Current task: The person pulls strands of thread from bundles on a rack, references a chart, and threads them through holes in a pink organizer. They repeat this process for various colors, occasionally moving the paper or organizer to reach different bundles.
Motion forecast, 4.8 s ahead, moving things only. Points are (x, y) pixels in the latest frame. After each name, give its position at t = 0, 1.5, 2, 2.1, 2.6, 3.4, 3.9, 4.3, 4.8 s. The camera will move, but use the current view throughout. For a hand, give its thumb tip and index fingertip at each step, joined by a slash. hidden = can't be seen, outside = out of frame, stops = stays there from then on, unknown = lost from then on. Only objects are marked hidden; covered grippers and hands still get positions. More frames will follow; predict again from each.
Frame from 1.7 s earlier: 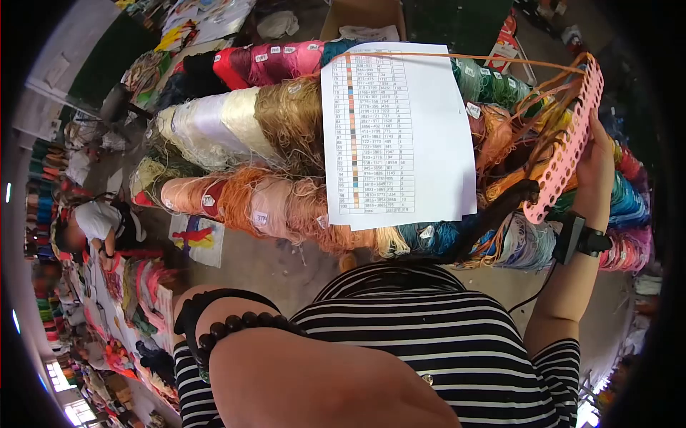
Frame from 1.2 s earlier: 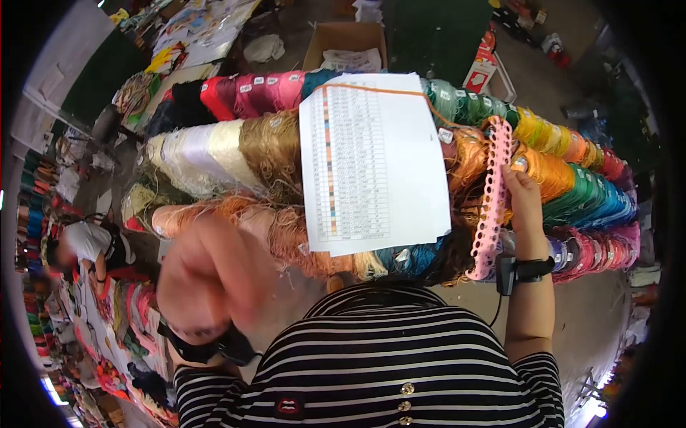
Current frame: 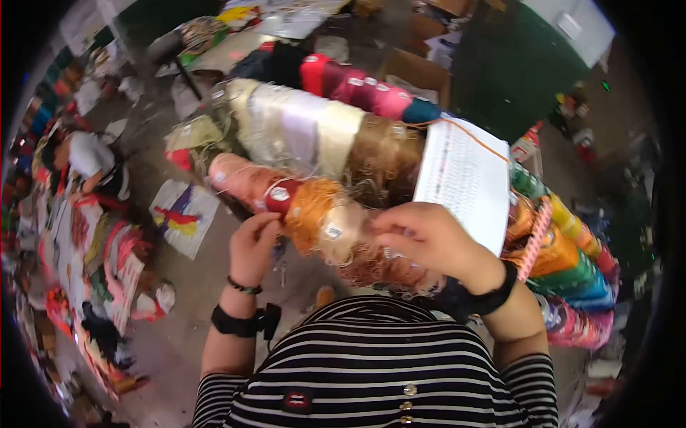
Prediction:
pink thread organizer with holes: (535, 240) (531, 254) (532, 252) (532, 251) (536, 241) stops
left hand: (274, 225)/(275, 217) (291, 223)/(288, 219) (292, 219)/(291, 219) (291, 219)/(289, 219) (286, 220)/(286, 218) (284, 218)/(285, 220) (274, 225)/(273, 223) (268, 221)/(266, 216) (288, 229)/(283, 219)
right hand: (383, 240)/(380, 228) (529, 261)/(529, 254) (530, 260)/(528, 254) (529, 260)/(528, 254) (548, 261)/(545, 256) (354, 250)/(347, 234) (330, 235)/(325, 224) (323, 225)/(317, 208) (328, 219)/(320, 198)

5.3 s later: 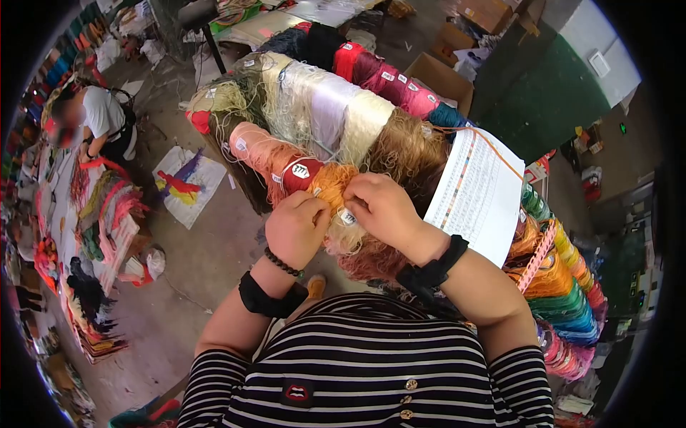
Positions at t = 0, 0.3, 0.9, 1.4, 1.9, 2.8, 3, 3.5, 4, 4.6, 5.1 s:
pink thread organizer with holes: (537, 258) (537, 258) (537, 258) (537, 258) (537, 258) (537, 258) (537, 258) (537, 258) (537, 258) (535, 273) (536, 274)
thin light orange thread strand: hidden hidden (325, 216) (311, 214) (319, 216) (323, 215) (327, 206) (508, 264) (580, 274) (545, 248) (546, 250)
left hand: (326, 211)/(324, 206) (312, 213)/(312, 212) (320, 213)/(318, 214) (313, 214)/(312, 213) (316, 215)/(314, 217) (316, 220)/(318, 219) (316, 219)/(316, 217) (337, 219)/(342, 202) (540, 251)/(538, 241) (541, 249)/(546, 237) (542, 258)/(547, 236)
right hand: (354, 203)/(352, 198) (355, 204)/(356, 199) (356, 205)/(355, 197) (356, 207)/(359, 200) (356, 208)/(358, 198) (336, 221)/(330, 206) (347, 221)/(353, 220) (581, 291)/(578, 289) (615, 303)/(614, 300) (549, 254)/(543, 256) (550, 254)/(543, 258)

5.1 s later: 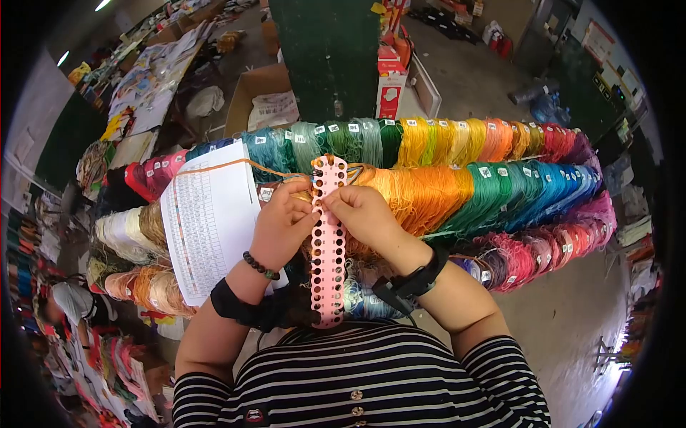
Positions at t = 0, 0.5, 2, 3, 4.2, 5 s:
pink thread organizer with holes: (329, 240) (330, 239) (324, 235) (325, 241) (329, 232) (345, 231)
thin light orange thread strand: (317, 202) (321, 197) (299, 193) (322, 187) (228, 155) (222, 155)
left hand: (314, 218)/(306, 186) (311, 205)/(308, 176) (285, 199)/(283, 173) (272, 189)/(269, 170) (118, 182)/(118, 174) (123, 307)/(124, 305)
right hand: (328, 202)/(328, 211) (326, 198)/(328, 210) (320, 196)/(325, 195) (334, 226)/(334, 234) (344, 214)/(350, 230) (382, 244)/(375, 247)

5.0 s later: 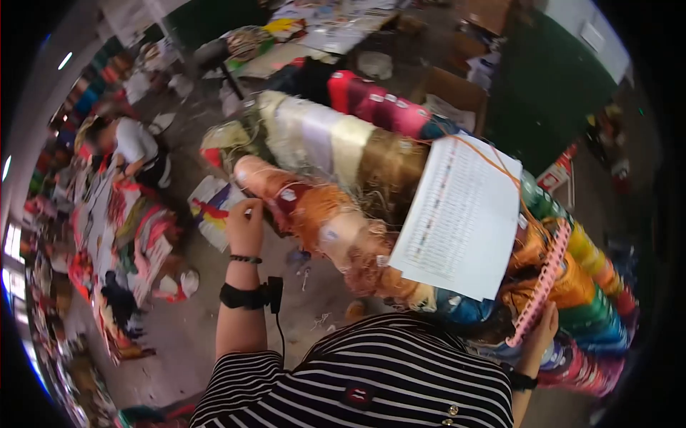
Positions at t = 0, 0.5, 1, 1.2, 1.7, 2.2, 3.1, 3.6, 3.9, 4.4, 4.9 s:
thin salmon thread strand: hidden (259, 195) (251, 190) (228, 189) (445, 245) (576, 247) (538, 259) (539, 256) (538, 246) (534, 237) (484, 200)
left hand: (258, 204)/(257, 202) (264, 196)/(261, 194) (250, 195)/(250, 194) (217, 187)/(223, 188) (433, 247)/(436, 246) (516, 261)/(520, 251) (556, 260)/(555, 248) (556, 262)/(555, 242) (554, 252)/(555, 233) (548, 239)/(550, 231) (395, 118)/(384, 113)
right hand: (552, 305)/(543, 304) (551, 299)/(542, 296) (547, 300)/(540, 296) (576, 298)/(575, 293) (454, 270)/(445, 236) unknown

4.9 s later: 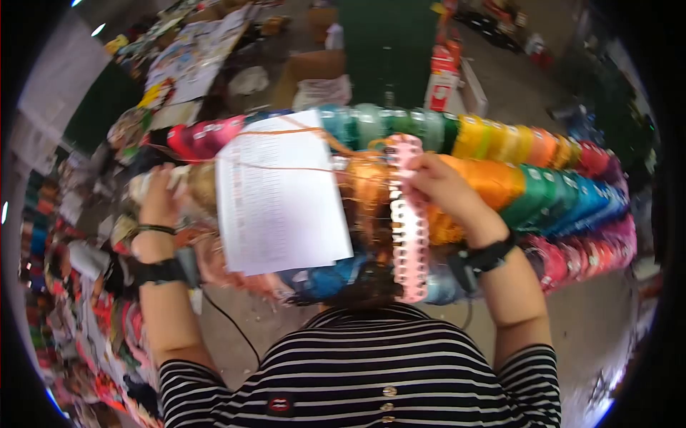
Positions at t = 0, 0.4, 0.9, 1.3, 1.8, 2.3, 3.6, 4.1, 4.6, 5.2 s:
pink thread organizer with holes: (408, 217) (410, 216) (410, 218) (413, 218) (414, 218) (412, 219) (421, 216) (434, 218) (430, 214) hidden
printed paper color chart: (282, 195) (277, 195) (268, 198) (261, 200) (260, 200) (130, 228) stops
left hand: (164, 168)/(166, 164) (218, 221)/(223, 215) (225, 226)/(233, 226) (225, 227)/(233, 226) (226, 227)/(234, 226) (213, 225)/(222, 221) (153, 145)/(155, 148) (123, 156)/(124, 161) (142, 166)/(137, 155) (133, 183)/(132, 176)
right hand: (412, 177)/(408, 170) (418, 223)/(417, 217) (405, 236)/(406, 231) (422, 230)/(418, 234) (422, 231)/(419, 236) (420, 230)/(417, 235) (439, 216)/(428, 229) (444, 218)/(439, 223) (449, 210)/(439, 217) (118, 146)/(122, 147)

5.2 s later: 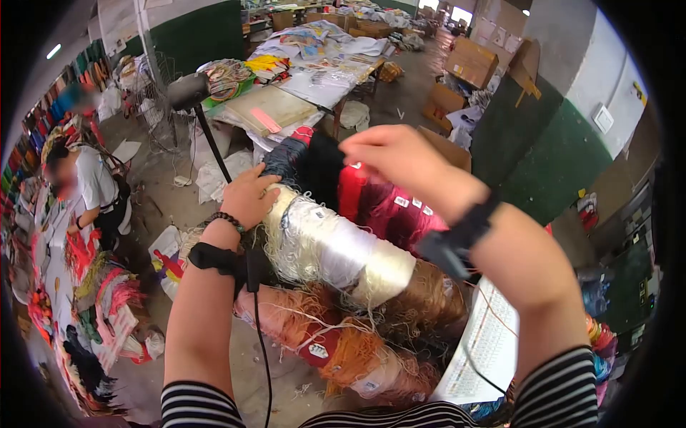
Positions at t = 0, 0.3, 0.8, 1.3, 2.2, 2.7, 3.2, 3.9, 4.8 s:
dark blue thread strand: hidden hidden (281, 156) (277, 167) (271, 177) stops
left hand: (275, 193)/(276, 178) (273, 192)/(273, 177) (273, 192)/(273, 178) (268, 180)/(267, 170) (262, 166)/(264, 166) (263, 169)/(263, 167) (258, 167)/(261, 167) stops
right hand: (350, 148)/(345, 152) (280, 157)/(281, 153) (278, 137)/(281, 144) (276, 153)/(274, 156) (271, 168)/(271, 175) (274, 170)/(274, 177) (273, 169)/(271, 175) (281, 177)/(280, 179) (278, 183)/(281, 184)

